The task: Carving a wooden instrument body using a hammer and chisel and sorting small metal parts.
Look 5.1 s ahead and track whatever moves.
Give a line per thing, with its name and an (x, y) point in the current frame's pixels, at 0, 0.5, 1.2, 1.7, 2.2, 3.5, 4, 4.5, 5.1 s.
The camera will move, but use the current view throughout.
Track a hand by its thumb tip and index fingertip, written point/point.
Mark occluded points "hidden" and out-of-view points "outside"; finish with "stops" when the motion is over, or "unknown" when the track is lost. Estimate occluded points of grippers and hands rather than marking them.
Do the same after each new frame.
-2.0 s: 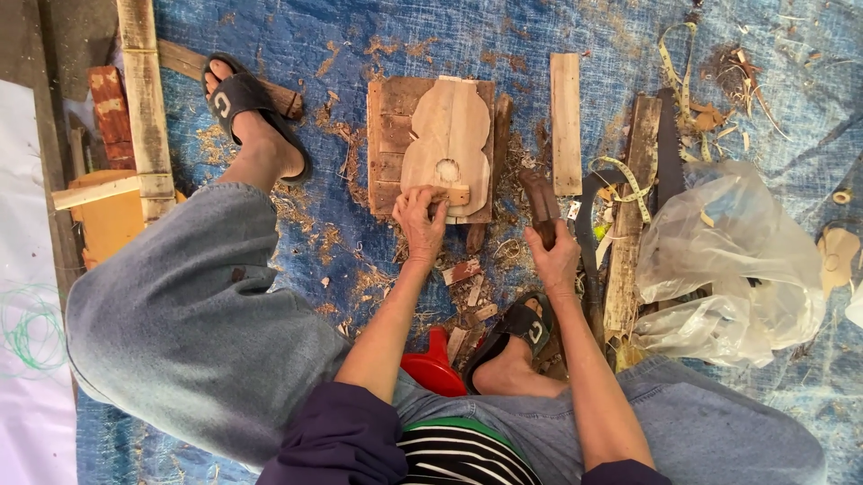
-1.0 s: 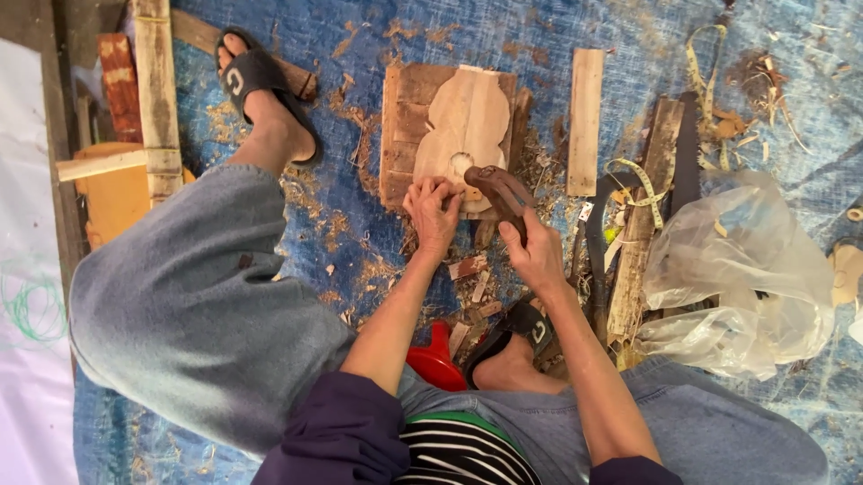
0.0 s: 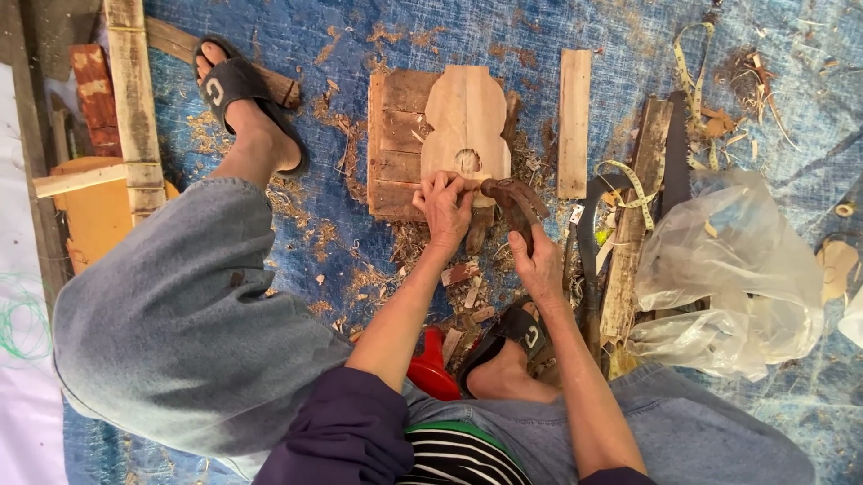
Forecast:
rusty claw hammer: (519, 218) (520, 213) (518, 212) (513, 213) (505, 219) (497, 216) (494, 216) (515, 209) (509, 212)
left hand: (474, 193)/(474, 190) (471, 198)/(468, 190) (469, 196)/(469, 193) (464, 196)/(461, 194) (466, 194)/(461, 200) (467, 193)/(462, 197) (459, 197)/(461, 197) (460, 195)/(460, 173) (462, 198)/(453, 182)
right hand: (513, 233)/(517, 226) (515, 226)/(520, 227) (513, 221)/(519, 234) (504, 226)/(509, 234) (499, 229)/(499, 231) (492, 226)/(493, 236) (487, 228)/(491, 235) (506, 223)/(504, 234) (498, 227)/(507, 230)

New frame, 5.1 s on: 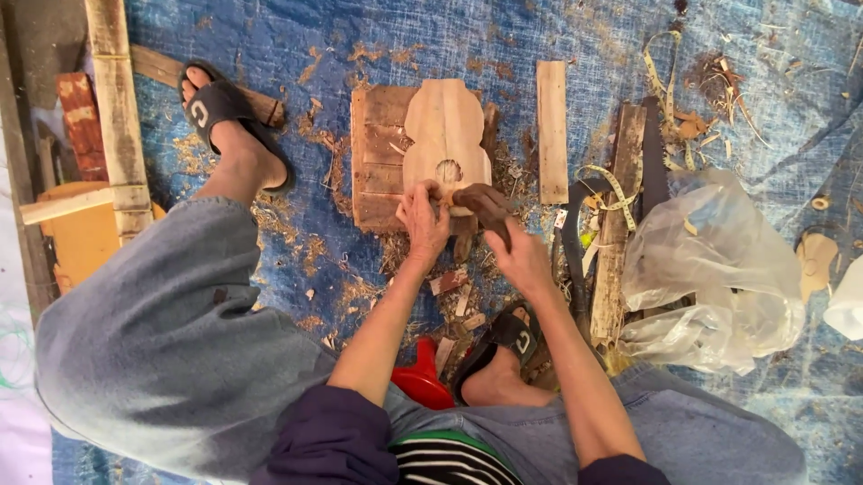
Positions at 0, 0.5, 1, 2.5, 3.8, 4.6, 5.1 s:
rusty claw hammer: (492, 218) (495, 216) (511, 215) (499, 213) (491, 214) (517, 252) (531, 323)
left hand: (447, 207)/(437, 192) (447, 207)/(437, 188) (460, 205)/(446, 193) (445, 198)/(439, 182) (442, 203)/(440, 204) (444, 188)/(418, 181) (438, 188)/(417, 185)
right hand: (482, 234)/(491, 236) (480, 230)/(488, 236) (501, 230)/(504, 234) (493, 224)/(499, 244) (482, 225)/(487, 231) (510, 262)/(525, 260) (491, 199)/(496, 200)

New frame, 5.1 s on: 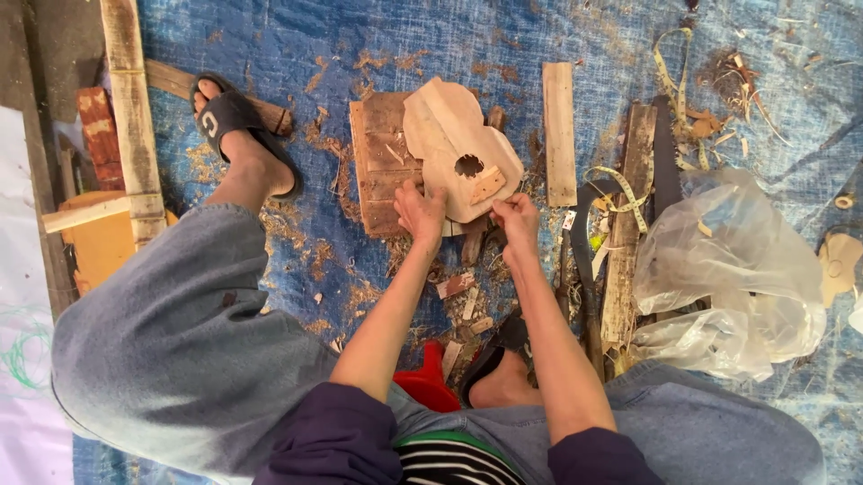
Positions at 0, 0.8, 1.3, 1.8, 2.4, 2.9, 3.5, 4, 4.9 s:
guitar-shaped wooden panel with sound hole: (458, 148) (394, 189) (392, 210) (390, 210) (390, 215) (472, 156) (461, 155) (437, 157) (438, 145)
rusty claw hammer: (520, 267) (520, 267) (520, 267) (520, 267) (520, 267) (520, 267) (520, 267) (517, 259) (525, 214)
left hand: (443, 190)/(422, 188) (398, 204)/(446, 194) (386, 219)/(441, 208) (358, 235)/(405, 226) (384, 226)/(449, 216) (449, 183)/(450, 182) (443, 173)/(434, 173) (419, 181)/(394, 162) (435, 181)/(414, 151)
right hand: (496, 201)/(501, 201) (441, 283)/(442, 273) (420, 321)/(418, 316) (427, 331)/(426, 333) (433, 313)/(434, 308) (505, 249)/(503, 241) (503, 223)/(491, 222) (513, 278)/(530, 269) (505, 244)/(509, 259)

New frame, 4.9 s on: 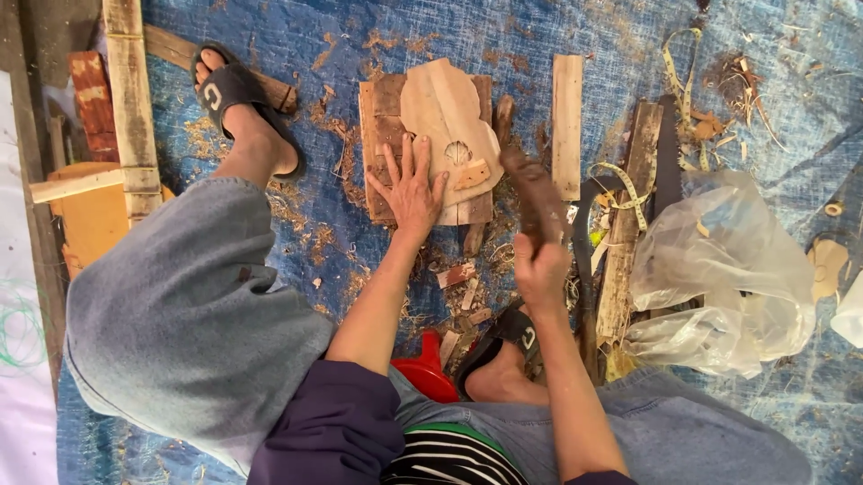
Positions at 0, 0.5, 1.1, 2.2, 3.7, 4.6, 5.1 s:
guitar-shaped wooden panel with sound hole: (450, 132) (450, 133) (453, 133) (455, 134) (451, 133) (494, 119) (547, 96)
rusty claw hammer: (537, 206) (549, 200) (529, 212) (550, 207) (540, 242) (551, 284) (551, 284)
left hand: (444, 170)/(425, 137) (450, 175)/(431, 139) (466, 191)/(465, 165) (469, 185)/(478, 177) (426, 164)/(398, 152) (470, 169)/(474, 164) (491, 217)/(501, 196)
right hand: (515, 235)/(517, 251) (534, 216)/(543, 217) (523, 225)/(527, 236) (542, 220)/(536, 234) (531, 257)/(550, 254) (573, 149)/(566, 151) (598, 212)/(597, 190)

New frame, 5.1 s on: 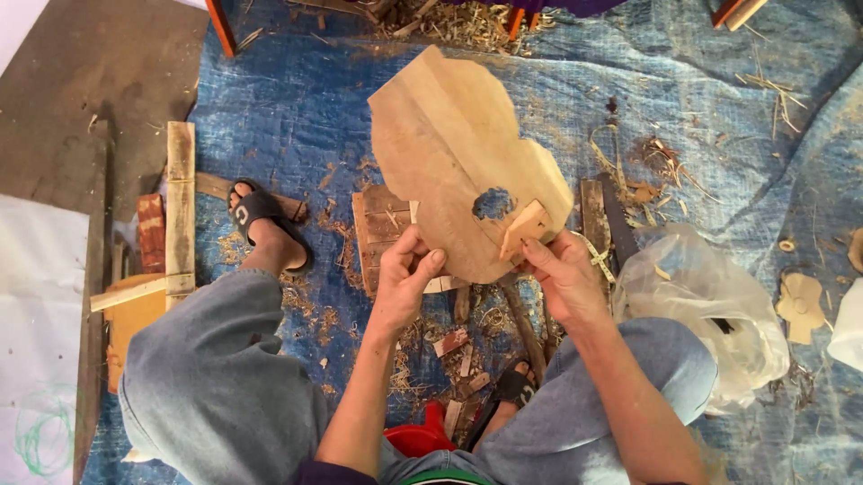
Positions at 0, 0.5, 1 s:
guitar-shaped wooden panel with sound hole: (465, 168) (453, 226) (445, 220)
left hand: (441, 252)/(447, 237) (447, 264)/(434, 214) (441, 242)/(433, 230)
right hand: (524, 242)/(522, 228) (531, 280)/(523, 268) (529, 264)/(522, 266)

